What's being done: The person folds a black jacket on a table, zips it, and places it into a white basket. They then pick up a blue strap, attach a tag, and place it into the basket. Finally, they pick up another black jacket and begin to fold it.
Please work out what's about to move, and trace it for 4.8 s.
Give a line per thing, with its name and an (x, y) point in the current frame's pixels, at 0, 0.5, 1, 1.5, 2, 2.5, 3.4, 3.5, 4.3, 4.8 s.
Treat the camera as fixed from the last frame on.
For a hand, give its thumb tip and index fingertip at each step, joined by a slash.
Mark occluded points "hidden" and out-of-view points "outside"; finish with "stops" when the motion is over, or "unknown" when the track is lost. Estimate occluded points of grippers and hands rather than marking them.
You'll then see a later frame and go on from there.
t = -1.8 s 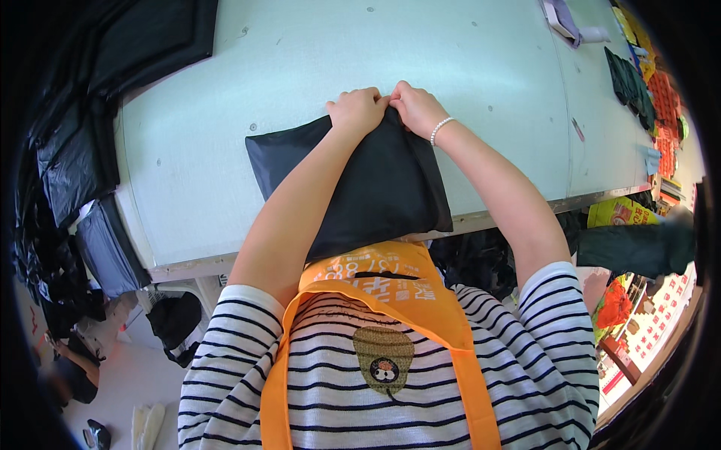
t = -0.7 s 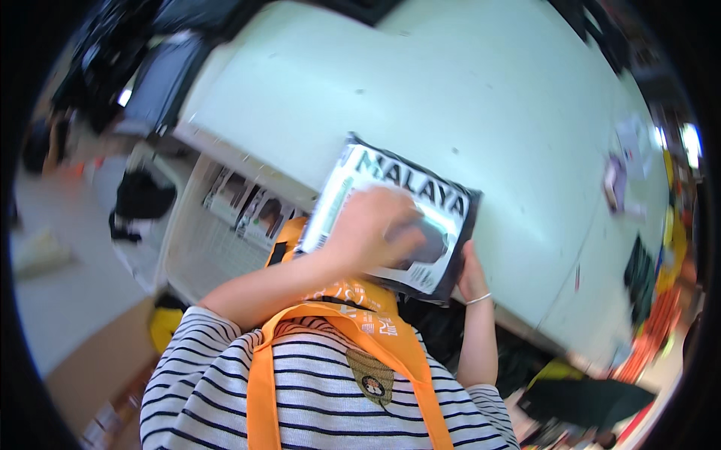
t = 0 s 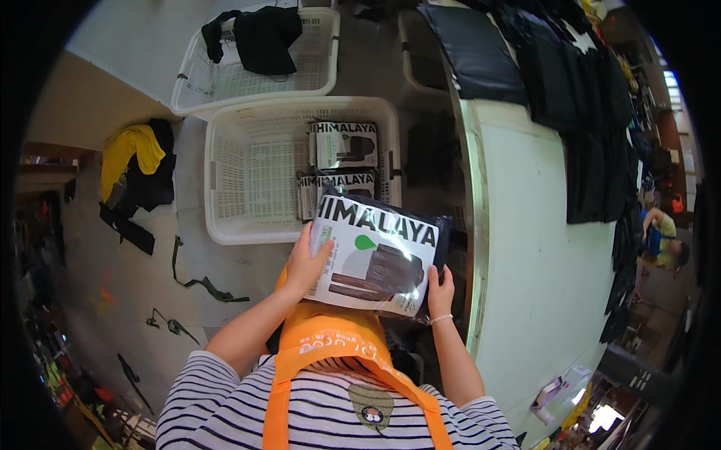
black jacket package with HIMALAYA label: (375, 254) (321, 145) (321, 145) (321, 145) (321, 145) (321, 145) (321, 145) (321, 145) hidden hidden
left hand: (334, 241)/(315, 220) (326, 157)/(333, 130) (229, 272)/(221, 242) (285, 179)/(299, 129) (282, 402)/(296, 402) (277, 397)/(287, 397) (274, 353)/(282, 349) (284, 355)/(291, 351) (436, 384)/(457, 393) (450, 377)/(462, 385)
right hand: (432, 267)/(443, 263) (375, 236)/(383, 237) (360, 299)/(365, 294) (322, 320)/(326, 316) (277, 411)/(274, 408) outside outside outside (339, 404)/(338, 403) (339, 397)/(337, 397)

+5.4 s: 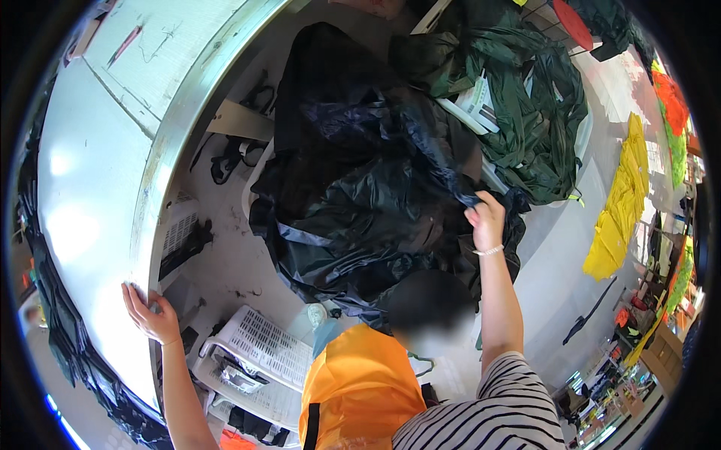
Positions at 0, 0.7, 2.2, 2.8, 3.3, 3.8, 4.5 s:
blue strap with white tag: hidden hidden (444, 193) (444, 194) (446, 225) (464, 301) outside
loose black jacket: (389, 124) (375, 115) stops
left hand: (148, 294)/(128, 285) (142, 297)/(121, 286) (129, 302)/(108, 293) (133, 300)/(113, 290) (144, 290)/(122, 280) (156, 280)/(136, 269) outside
right hand: (476, 203)/(469, 197) (424, 191)/(423, 183) (442, 190)/(441, 191) (451, 187)/(442, 198) (453, 221)/(443, 232) (476, 290)/(462, 305) outside

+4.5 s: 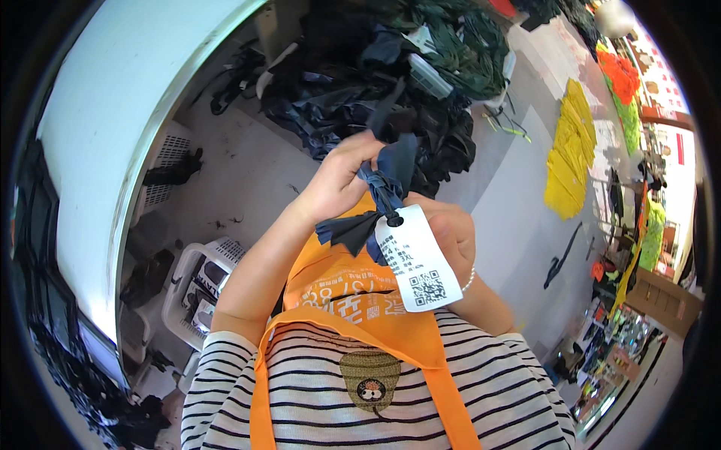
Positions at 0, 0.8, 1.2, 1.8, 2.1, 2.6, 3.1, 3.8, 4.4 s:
blue strap with white tag: (385, 197) (339, 259) (170, 110) (214, 262) (205, 249) (152, 242) (150, 273) (174, 259) (179, 281)
left hand: (379, 183)/(390, 158) (264, 241)/(254, 232) (161, 231)/(174, 239) (185, 227)/(220, 247) (183, 214)/(214, 219) (146, 229)/(169, 221) (160, 250)/(183, 240) (211, 262)/(207, 256) (227, 279)/(219, 279)
right hand: (429, 226)/(400, 246) (404, 353)/(352, 330) (635, 74)/(563, 42) (222, 274)/(227, 280) (236, 277)/(239, 282) (258, 195)/(273, 199) (217, 256)/(216, 243) (218, 261)/(210, 252) (225, 271)/(221, 266)

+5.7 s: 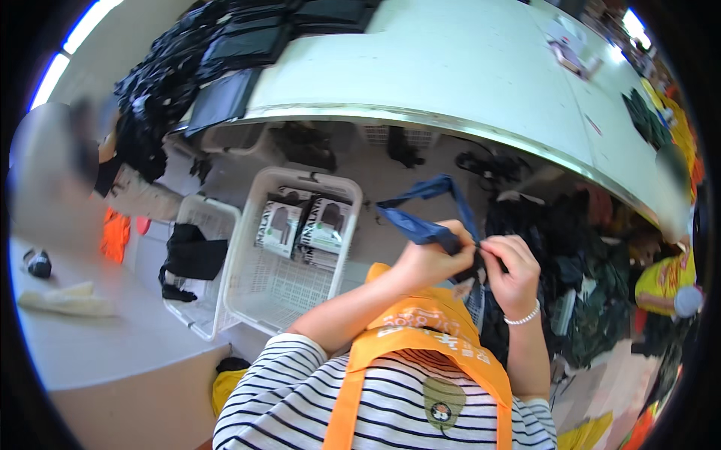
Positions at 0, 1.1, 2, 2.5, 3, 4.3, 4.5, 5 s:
blue strap with white tag: (434, 214) (431, 216) (446, 214) (436, 215) (441, 216) (441, 218) (455, 226) (454, 211)
left hand: (469, 251)/(465, 246) (469, 246)/(466, 241) (467, 249)/(468, 243) (468, 247)/(468, 240) (469, 246)/(469, 242) (478, 248)/(473, 246) (480, 254)/(476, 251) (481, 239)/(472, 240)

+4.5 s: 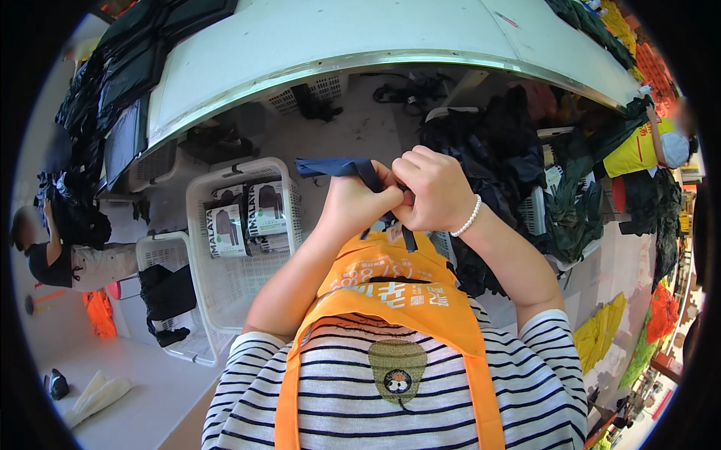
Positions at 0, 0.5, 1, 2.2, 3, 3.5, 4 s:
blue strap with white tag: (351, 171) (345, 156) (339, 163) (325, 169) (321, 201) (340, 245) (333, 219)
left hand: (394, 191)/(388, 189) (389, 175)/(379, 179) (391, 185)/(375, 185) (292, 198)/(259, 177) (328, 207)/(323, 207) (339, 214)/(337, 211) (323, 209)/(320, 202)
right hand: (402, 194)/(408, 186) (405, 177)/(403, 170) (393, 185)/(395, 179) (381, 167)/(384, 158) (344, 211)/(342, 202) (354, 217)/(355, 210) (345, 210)/(343, 199)

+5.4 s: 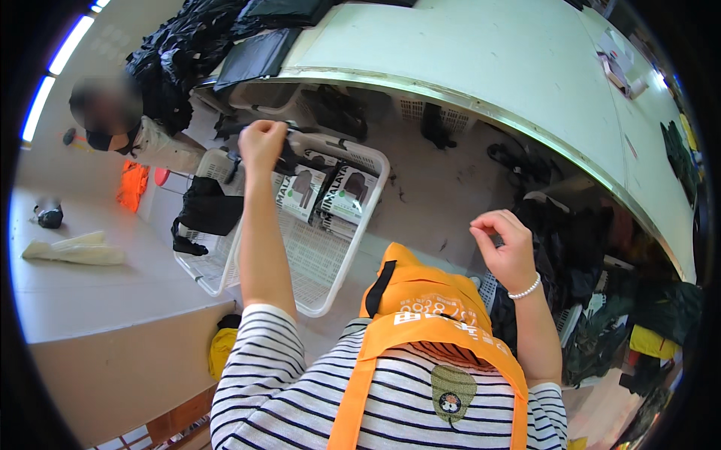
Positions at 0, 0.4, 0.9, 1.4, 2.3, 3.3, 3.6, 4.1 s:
blue strap with white tag: (282, 152) (440, 245) (454, 257) (454, 255) (476, 251) (506, 217) (493, 218) (447, 205)
left hand: (280, 126)/(277, 127) (439, 224)/(435, 223) (453, 238)/(449, 238) (461, 230)/(455, 231) (472, 237)/(466, 233) (427, 189)/(435, 191) (387, 167)/(394, 167) (336, 136)/(339, 130)
right hand: (477, 231)/(480, 228) (459, 236)/(463, 226) (476, 252)/(480, 250) (479, 238)/(481, 231) (480, 255)/(489, 252) (599, 247)/(585, 234) (583, 246)/(577, 230) (534, 258)/(541, 256)

